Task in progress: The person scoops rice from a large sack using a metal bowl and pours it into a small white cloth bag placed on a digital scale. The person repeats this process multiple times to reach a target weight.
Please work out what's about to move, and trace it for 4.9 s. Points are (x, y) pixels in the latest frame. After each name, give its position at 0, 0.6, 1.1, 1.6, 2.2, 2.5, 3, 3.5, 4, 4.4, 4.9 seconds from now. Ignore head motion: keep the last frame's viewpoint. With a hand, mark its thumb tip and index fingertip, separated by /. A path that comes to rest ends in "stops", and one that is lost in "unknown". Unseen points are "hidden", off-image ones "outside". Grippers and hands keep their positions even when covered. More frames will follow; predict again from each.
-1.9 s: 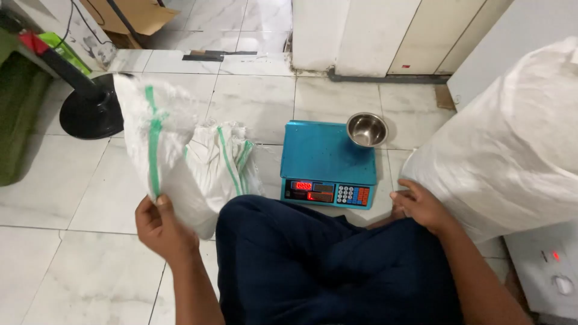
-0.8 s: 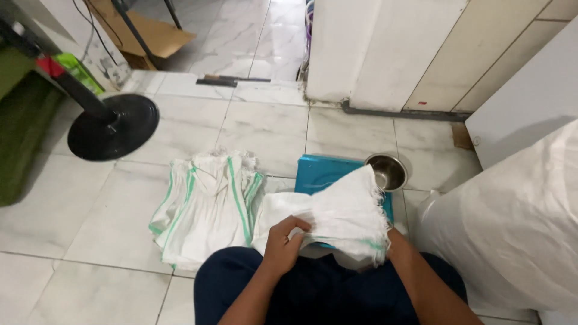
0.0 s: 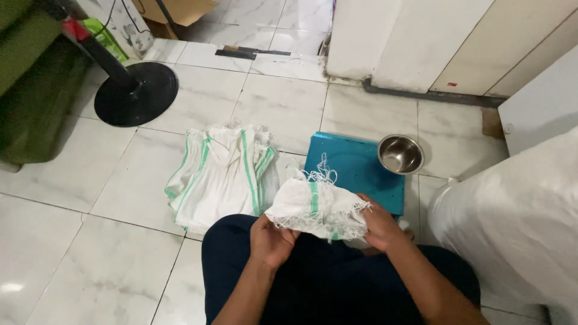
small white bag with green stripes: (316, 209) (332, 241) (339, 244) (319, 221) (352, 225) (340, 225) (334, 219) (343, 228) (338, 217) (340, 211) (355, 197)
left hand: (278, 210)/(288, 196) (290, 215)/(306, 206) (320, 223)/(327, 214) (289, 203)/(312, 203) (335, 225)/(314, 203) (305, 207)/(306, 198) (306, 207)/(317, 206) (321, 206)/(324, 202) (313, 215)/(321, 209) (324, 276)/(319, 265) (348, 225)/(363, 225)
right hand: (358, 229)/(351, 199) (373, 211)/(348, 214) (350, 261)/(329, 224) (363, 213)/(363, 212) (377, 194)/(361, 193) (364, 224)/(364, 230) (379, 208)/(366, 209) (359, 203)/(353, 199) (345, 211)/(340, 208) (330, 214)/(342, 216) (341, 203)/(360, 210)

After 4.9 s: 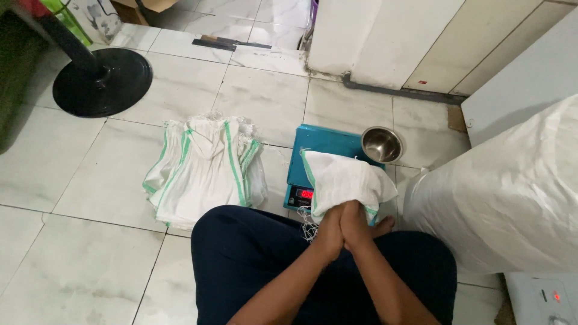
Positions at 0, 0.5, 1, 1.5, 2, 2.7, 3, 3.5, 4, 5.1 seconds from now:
small white bag with green stripes: (345, 182) (324, 173) (328, 153) (337, 147) (336, 153) (340, 148) stops
metal bowl: (381, 144) (381, 144) (381, 144) (384, 144) (401, 127) outside (552, 172) (565, 177) outside outside
left hand: (340, 209)/(352, 209) (356, 197)/(360, 185) (318, 165)/(321, 159) (316, 156)/(325, 146) (312, 163)/(319, 156) (328, 167)/(335, 155) (322, 164)/(327, 159) (324, 161)/(329, 157) (322, 161)/(328, 155) (327, 162)/(333, 156)
right hand: (334, 187)/(349, 195) (360, 145)/(362, 162) (345, 133)/(336, 144) (390, 145)/(406, 161) (412, 139)/(407, 144) outside (546, 183)/(552, 166) (539, 206)/(537, 192) outside outside

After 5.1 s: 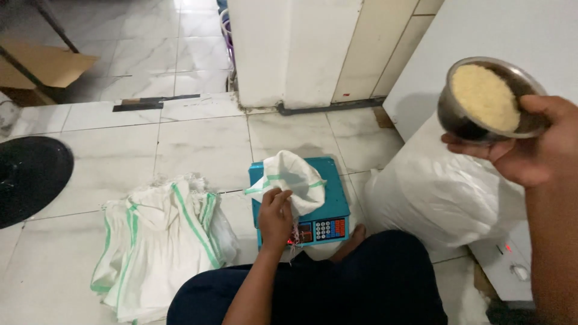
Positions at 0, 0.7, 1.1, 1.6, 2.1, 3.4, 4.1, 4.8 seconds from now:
metal bowl: (490, 101) (321, 167) (316, 172) (313, 174) (321, 166) (314, 170) (317, 168) (312, 170)
left hand: (285, 199)/(289, 191) (289, 190)/(292, 188) (291, 195)/(294, 194) (297, 195)/(299, 192) (283, 193)/(287, 191) (305, 201)/(303, 201) (288, 199)/(287, 196) (292, 198)/(289, 198)
right hand: (526, 105)/(473, 80) (336, 158)/(331, 148) (329, 163)/(326, 154) (325, 164)/(315, 160) (333, 160)/(332, 152) (326, 165)/(319, 158) (329, 163)/(326, 148) (324, 165)/(318, 149)

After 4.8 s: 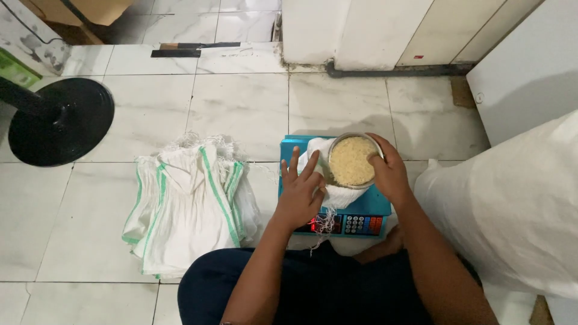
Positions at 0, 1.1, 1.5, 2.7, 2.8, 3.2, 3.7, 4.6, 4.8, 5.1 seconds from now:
small white bag with green stripes: (325, 177) (325, 178) (327, 179) (329, 175) (328, 175) (329, 176) (331, 170) (331, 169) (334, 169) (316, 163)
metal bowl: (355, 160) (353, 161) (353, 161) (351, 158) (351, 158) (352, 157) (352, 156) (375, 152) (391, 153) (349, 170)
left hand: (324, 189)/(321, 189) (314, 188)/(317, 185) (316, 193)/(315, 190) (318, 182)/(324, 179) (317, 182)/(323, 180) (315, 183)/(322, 180) (316, 182)/(323, 178) (334, 175)/(313, 175) (324, 175)/(316, 186) (310, 171)/(303, 183)
right hand: (371, 158)/(368, 134) (374, 159)/(368, 137) (373, 161)/(367, 135) (367, 157)/(367, 133) (368, 157)/(367, 133) (366, 155)/(368, 133) (359, 158)/(361, 134) (391, 152)/(404, 129) (402, 156)/(400, 134) (373, 172)/(362, 170)

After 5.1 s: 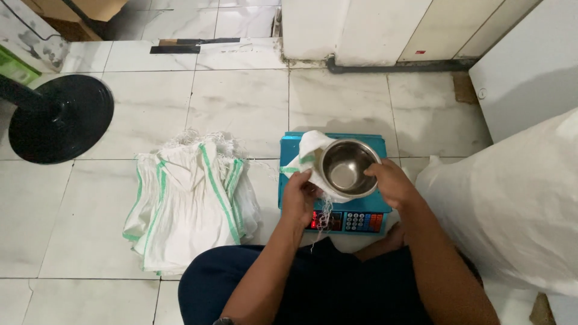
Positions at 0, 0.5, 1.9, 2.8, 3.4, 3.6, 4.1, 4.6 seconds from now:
small white bag with green stripes: (316, 161) (331, 167) (338, 170) stops
metal bowl: (350, 168) (389, 155) (374, 157) (447, 142) outside outside outside outside
left hand: (310, 169)/(303, 181) (298, 160)/(308, 159) (356, 203)/(325, 189) (360, 209)/(348, 186) (331, 210)/(327, 202) (324, 202)/(317, 186) (334, 209)/(340, 189) (327, 209)/(334, 187)
right hand: (374, 170)/(363, 168) (407, 170)/(393, 160) (383, 157)/(381, 155) (470, 143)/(441, 135) outside outside outside outside

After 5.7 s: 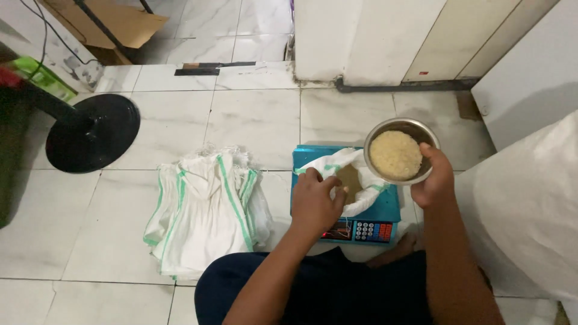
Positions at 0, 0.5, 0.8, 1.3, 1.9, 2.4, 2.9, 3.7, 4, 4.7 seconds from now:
small white bag with green stripes: (350, 182) (330, 178) (336, 174) (335, 175) (336, 174) (336, 171) stops
metal bowl: (401, 151) (367, 178) (374, 163) (363, 164) (360, 164) (363, 162) (358, 159) (359, 154) (358, 155) (364, 157)
left hand: (341, 191)/(339, 188) (324, 192)/(326, 167) (321, 187)/(324, 157) (330, 191)/(330, 154) (331, 190)/(333, 153) (335, 189)/(334, 183) (324, 187)/(329, 183) (323, 185)/(329, 181) (317, 176)/(329, 168) (319, 178)/(331, 172)
right hand: (420, 142)/(412, 138) (378, 163)/(373, 159) (383, 149)/(386, 143) (367, 153)/(378, 142) (366, 152)/(378, 140) (367, 145)/(378, 142) (356, 154)/(372, 136) (353, 160)/(369, 133) (351, 163)/(368, 133) (357, 160)/(375, 131)

